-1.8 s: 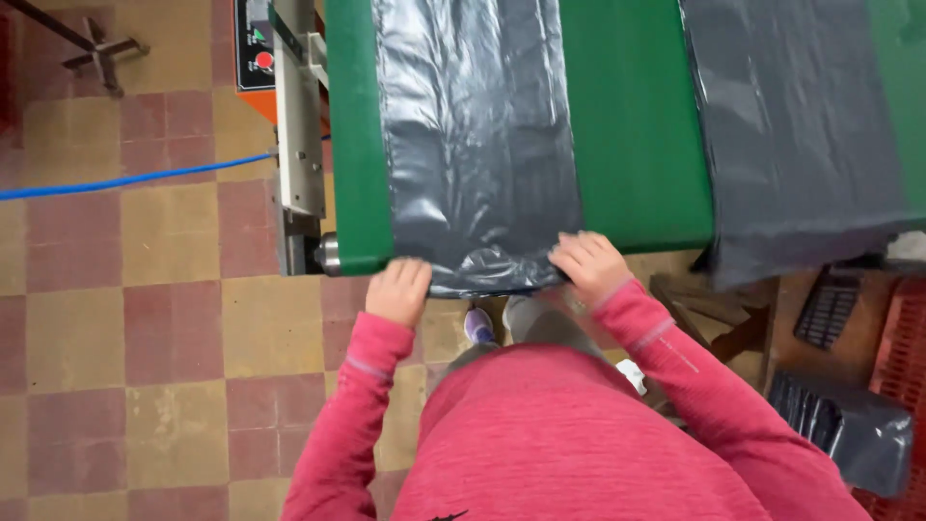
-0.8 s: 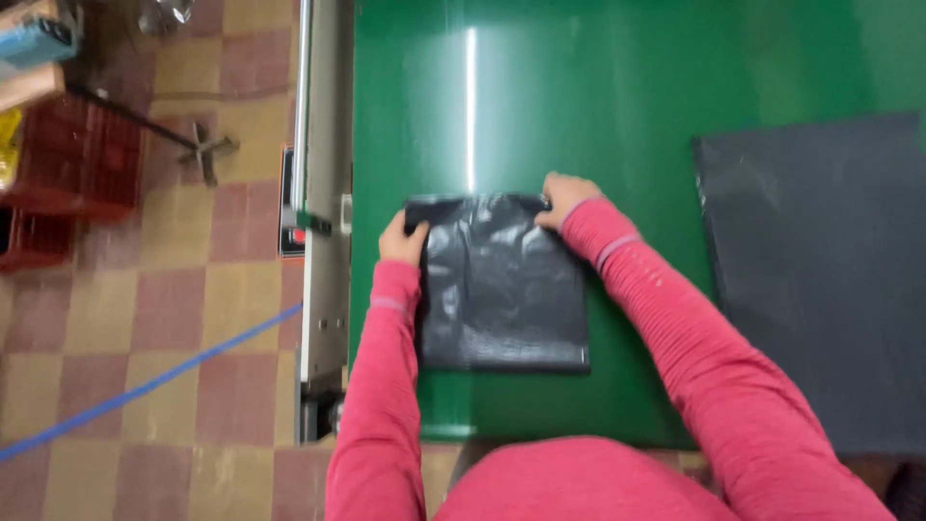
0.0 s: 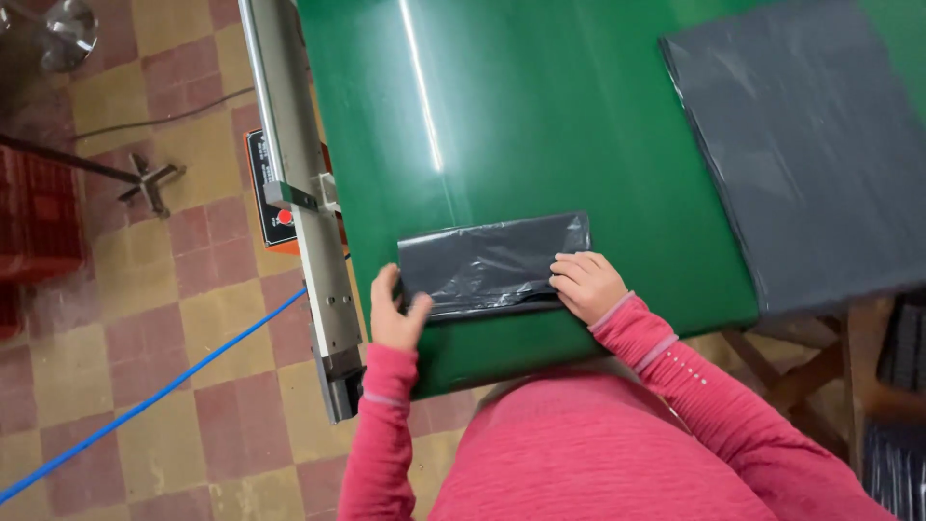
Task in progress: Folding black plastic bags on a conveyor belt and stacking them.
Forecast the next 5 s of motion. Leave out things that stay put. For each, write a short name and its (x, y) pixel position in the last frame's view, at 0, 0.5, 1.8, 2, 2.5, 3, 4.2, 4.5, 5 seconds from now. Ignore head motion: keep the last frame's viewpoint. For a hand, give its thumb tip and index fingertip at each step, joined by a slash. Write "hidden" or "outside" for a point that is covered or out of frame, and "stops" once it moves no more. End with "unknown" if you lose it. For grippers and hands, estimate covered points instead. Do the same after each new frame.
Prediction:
black plastic bag: (492, 266) (546, 284) (568, 253) (568, 253) (568, 253) (568, 253) (568, 253) (568, 253) (570, 243)
black plastic bag: (803, 152) (803, 152) (798, 175) (780, 130) (712, 145) (734, 147) (787, 172) (830, 154) (576, 250)
left hand: (423, 297)/(397, 267) (520, 323)/(511, 316) (859, 313)/(901, 294) (778, 153)/(770, 160) (680, 71)/(665, 68) (641, 120)/(666, 116) (799, 116)/(768, 120) (826, 121)/(807, 120) (548, 238)/(523, 233)
right hand: (559, 289)/(556, 281) (530, 352)/(511, 332) (872, 328)/(856, 309) outside (782, 29)/outside (850, 84)/(854, 70) (834, 183)/(831, 177) (868, 174)/(869, 173) (602, 276)/(604, 251)

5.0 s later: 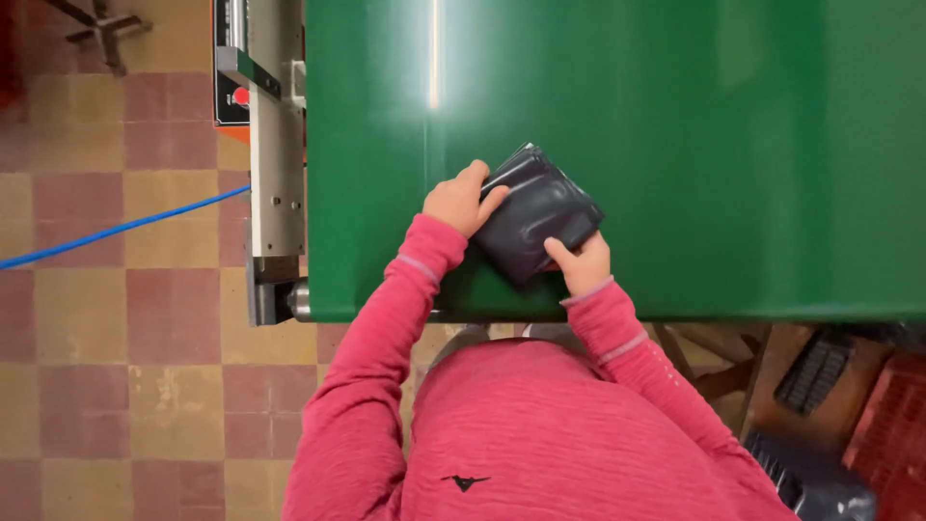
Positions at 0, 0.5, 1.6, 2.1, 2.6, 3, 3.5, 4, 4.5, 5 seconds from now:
black plastic bag: (535, 213) (541, 230) (800, 491) (867, 520) hidden hidden hidden hidden hidden hidden
black plastic bag: hidden hidden hidden hidden outside outside (468, 178) (469, 225) (460, 220) (480, 127)
left hand: (505, 188)/(482, 177) (512, 193)/(504, 179) outside/(869, 518) outside/(878, 510) (641, 401)/(648, 379) (452, 340)/(449, 327) (436, 260)/(443, 244) (441, 329)/(444, 319) (451, 363)/(451, 352) (375, 181)/(372, 158)
right hand: (549, 241)/(559, 217) (539, 244)/(607, 191) (795, 518)/outside outside/(758, 516) (657, 379)/(671, 363) (544, 335)/(556, 317) (592, 305)/(589, 303) (569, 305)/(573, 298) (552, 322)/(581, 284) (603, 156)/(571, 162)

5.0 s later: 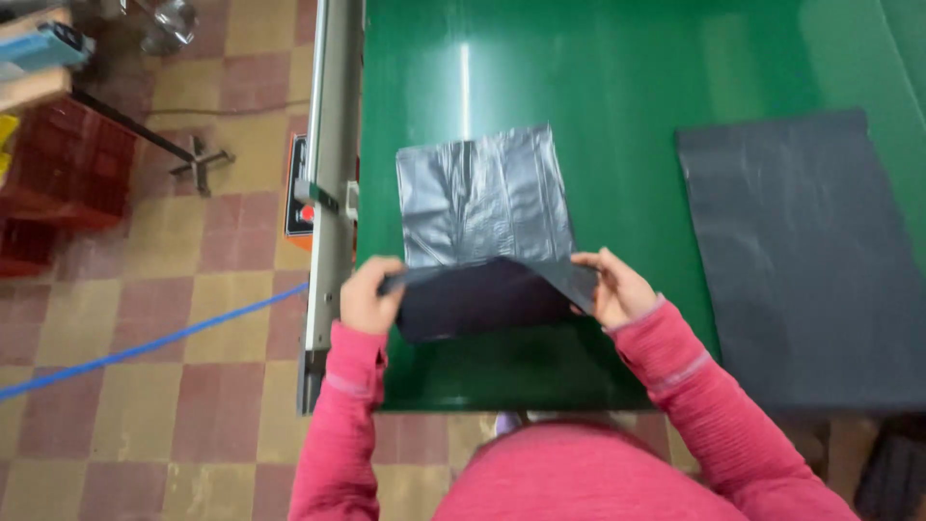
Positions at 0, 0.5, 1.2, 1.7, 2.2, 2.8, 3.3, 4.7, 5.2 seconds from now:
black plastic bag: (485, 239) (494, 205) (475, 248) (492, 277) (533, 267) (530, 258) stops
black plastic bag: (803, 260) (803, 260) (803, 260) (803, 260) (803, 260) (769, 259) (802, 209) (779, 243) (793, 261)
left hand: (401, 284)/(398, 265) (413, 171)/(399, 166) (381, 234)/(405, 232) (463, 335)/(464, 324) (503, 244)/(484, 247) (723, 424)/(769, 424) (781, 243)/(780, 235) (750, 281)/(738, 238) (786, 211)/(766, 234)
right hand: (601, 254)/(573, 260) (515, 138)/(523, 103) (539, 273)/(529, 265) (478, 341)/(463, 315) (553, 276)/(549, 272) (783, 416)/(742, 389) outside/(912, 264) (838, 271)/(834, 254) (775, 314)/(769, 309)

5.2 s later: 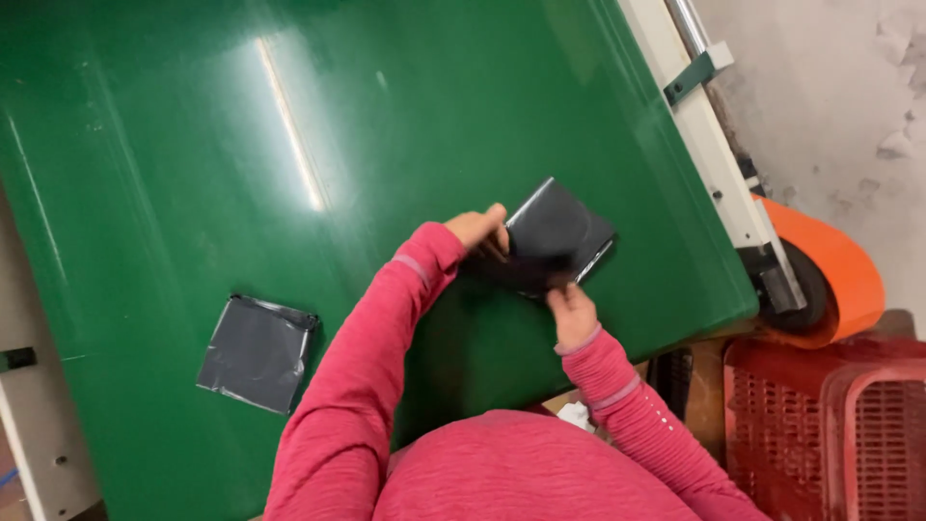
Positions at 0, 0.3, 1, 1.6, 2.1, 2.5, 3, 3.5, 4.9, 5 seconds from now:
black plastic bag: (258, 353) (258, 353) (312, 353) (357, 352) hidden hidden hidden hidden hidden hidden
black plastic bag: (553, 239) (566, 239) (325, 302) (394, 350) (619, 490) outside (684, 506) outside hidden hidden
stack of folded black plastic bags: (696, 504) (696, 504) (696, 504) (696, 504) (696, 504) (686, 504) (659, 482) (629, 508) (763, 370) (813, 387)
left hand: (503, 217)/(500, 238) (525, 218)/(507, 213) (219, 349)/(205, 343) (343, 350)/(338, 342) outside outside/(702, 513) (691, 465)/(651, 432) (667, 498)/(635, 466) outside outside
right hand: (545, 299)/(539, 295) (577, 267)/(573, 250) (315, 347)/(316, 319) (371, 384)/(402, 340) outside outside outside/(685, 509) outside (793, 409)/(810, 401) (735, 389)/(762, 362)

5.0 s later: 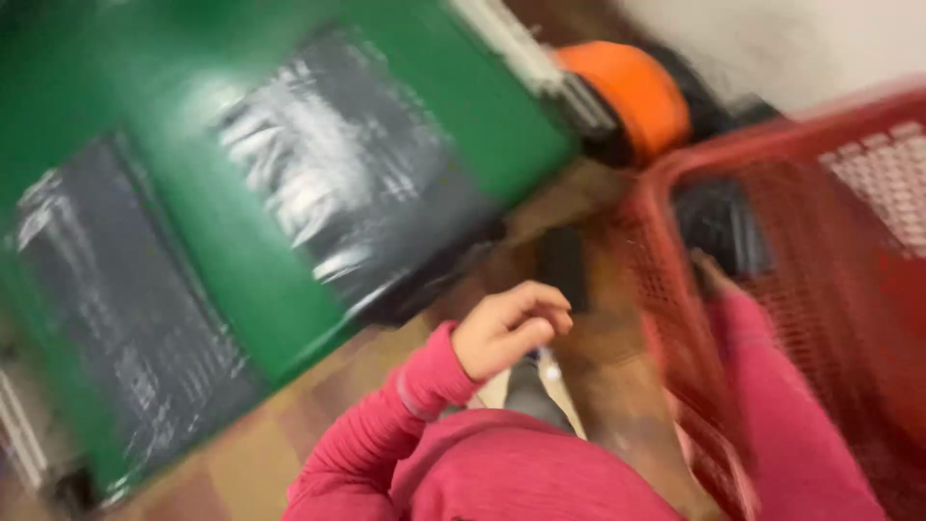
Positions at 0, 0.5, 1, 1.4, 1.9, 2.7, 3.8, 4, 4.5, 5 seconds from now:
black plastic bag: (130, 304) (106, 328) (104, 320) (106, 311) (89, 304) (132, 249) (93, 311) (151, 302) (213, 274) (183, 274)
black plastic bag: (354, 174) (354, 174) (354, 174) (354, 174) (354, 174) (354, 174) (354, 174) (354, 174) (354, 174) (366, 140)
stack of folded black plastic bags: (719, 229) hidden hidden hidden hidden hidden hidden hidden hidden (687, 218)
left hand: (544, 323)/(562, 307) (184, 404)/(159, 394) (164, 389)/(159, 382) (176, 385)/(171, 379) (186, 414)/(158, 392) (70, 244)/(67, 239) (113, 366)/(77, 344) (169, 365)/(167, 362) (179, 265)/(175, 274) (347, 306)/(360, 287)
right hand: (594, 227)/(632, 201) (315, 377)/(299, 357) (245, 381)/(210, 347) (250, 353)/(231, 347) (255, 359)/(227, 350) (125, 179)/(124, 168) (177, 320)/(145, 302) (177, 362)/(147, 343) (266, 276)/(266, 275) (434, 311)/(434, 304)

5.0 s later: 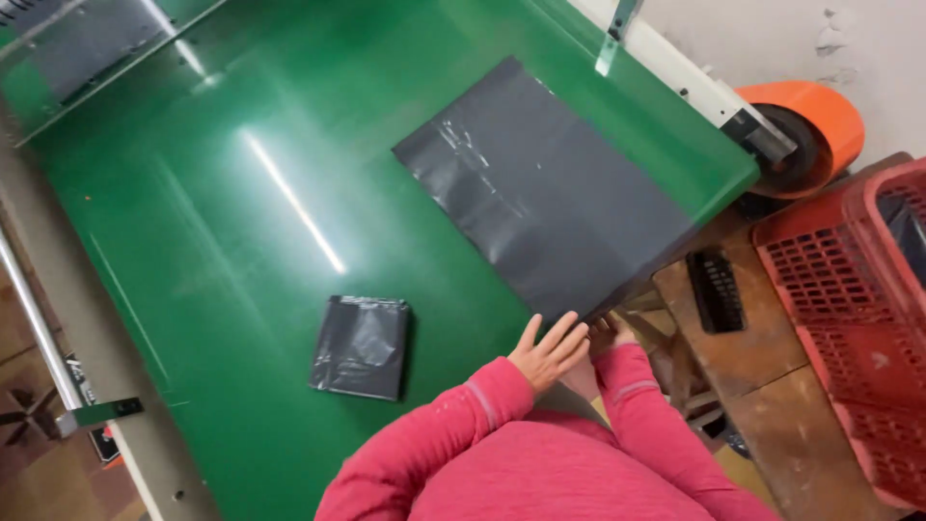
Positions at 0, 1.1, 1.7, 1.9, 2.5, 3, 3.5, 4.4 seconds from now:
black plastic bag: (362, 347) (362, 347) (362, 347) (362, 347) (362, 347) (362, 347) (394, 386) hidden
black plastic bag: (543, 195) (519, 180) (534, 180) (535, 180) (569, 188) (430, 297) (426, 416) (751, 373)
left hand: (564, 358)/(583, 335) (443, 175)/(421, 178) (481, 225)/(440, 224) (513, 257)/(511, 243) (534, 176)/(508, 178) (379, 313)/(363, 310) (384, 420)/(362, 408) (669, 466)/(671, 437)
right hand: (586, 363)/(575, 356) (489, 118)/(478, 94) (575, 201)/(565, 191) (559, 230)/(540, 210) (596, 203)/(581, 195) (445, 305)/(432, 280) (445, 417)/(436, 388) (781, 379)/(776, 358)

